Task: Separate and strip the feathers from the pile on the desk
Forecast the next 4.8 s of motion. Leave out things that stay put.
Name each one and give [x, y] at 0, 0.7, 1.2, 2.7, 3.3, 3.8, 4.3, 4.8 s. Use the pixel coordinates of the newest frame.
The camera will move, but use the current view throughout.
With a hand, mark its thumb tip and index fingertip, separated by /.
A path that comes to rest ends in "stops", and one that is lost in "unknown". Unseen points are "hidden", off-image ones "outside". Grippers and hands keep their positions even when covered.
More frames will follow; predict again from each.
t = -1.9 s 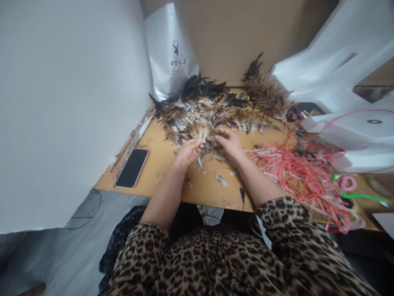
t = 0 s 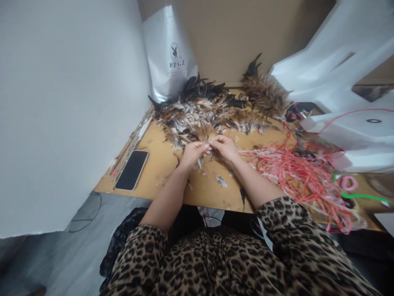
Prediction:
bunch of brown feathers: [204, 136] [193, 133] [192, 133] [201, 137] [200, 136] [200, 137] [196, 132] [198, 133]
left hand: [209, 145]/[210, 148] [201, 140]/[201, 142] [199, 139]/[199, 141] [206, 145]/[208, 145] [207, 146]/[208, 146] [208, 146]/[208, 146] [202, 141]/[203, 141] [204, 142]/[203, 143]

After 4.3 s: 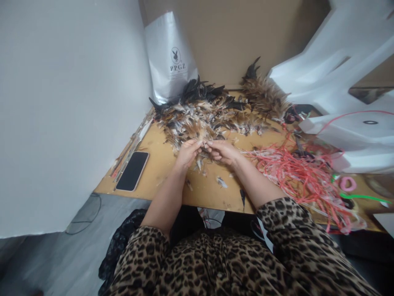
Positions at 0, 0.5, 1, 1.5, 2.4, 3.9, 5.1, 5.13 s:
bunch of brown feathers: [196, 133] [198, 134] [202, 136] [201, 137] [191, 133] [204, 137] stops
left hand: [202, 142]/[203, 142] [204, 143]/[203, 143] [206, 145]/[205, 146] [208, 146]/[208, 147] [199, 141]/[199, 142] [206, 146]/[205, 149] stops
right hand: [209, 143]/[208, 147] [205, 145]/[208, 147] [206, 143]/[209, 143] [209, 141]/[211, 144] [214, 147]/[214, 148] [216, 146]/[213, 145] [208, 143]/[209, 145] [209, 143]/[210, 144]

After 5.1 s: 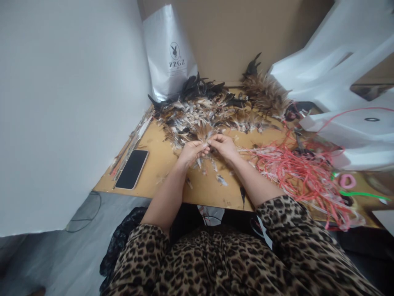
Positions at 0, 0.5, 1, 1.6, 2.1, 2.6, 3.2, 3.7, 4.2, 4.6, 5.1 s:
bunch of brown feathers: [203, 135] [188, 129] [186, 129] [200, 135] [202, 134] [188, 129] [185, 129] [201, 134] stops
left hand: [208, 145]/[208, 147] [196, 137]/[197, 138] [195, 136]/[195, 138] [206, 143]/[206, 143] [207, 143]/[206, 146] [196, 137]/[196, 140] [194, 135]/[194, 138] [205, 142]/[206, 143] [205, 143]/[205, 143] [204, 143]/[205, 143] [208, 144]/[207, 145]
right hand: [209, 141]/[210, 142] [201, 158]/[203, 160] [205, 156]/[204, 158] [209, 139]/[208, 139] [208, 140]/[209, 141] [203, 145]/[203, 146] [196, 170]/[197, 173] [211, 138]/[211, 140] stops

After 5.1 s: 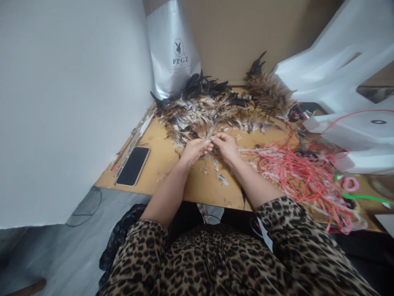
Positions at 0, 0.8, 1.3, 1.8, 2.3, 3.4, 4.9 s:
bunch of brown feathers: [205, 133] [206, 134] [194, 129] [192, 128] [195, 129] [202, 133] [203, 133]
left hand: [210, 142]/[209, 144] [212, 144]/[212, 148] [202, 136]/[203, 137] [201, 136]/[202, 137] [203, 137]/[203, 138] [207, 142]/[208, 142] [209, 141]/[210, 145]

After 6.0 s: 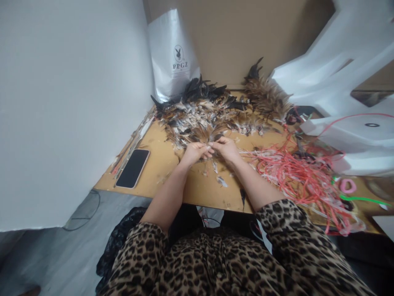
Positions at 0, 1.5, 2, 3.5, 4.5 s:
bunch of brown feathers: [206, 136] [189, 132] [197, 133] [202, 136] [203, 137]
left hand: [211, 147]/[212, 151] [200, 137]/[201, 139] [204, 141]/[205, 143] [210, 147]/[211, 149] [210, 148]/[211, 150]

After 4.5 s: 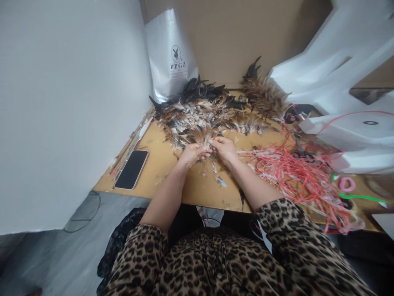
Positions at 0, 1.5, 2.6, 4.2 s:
bunch of brown feathers: [202, 137] [202, 137] [202, 137] [212, 136]

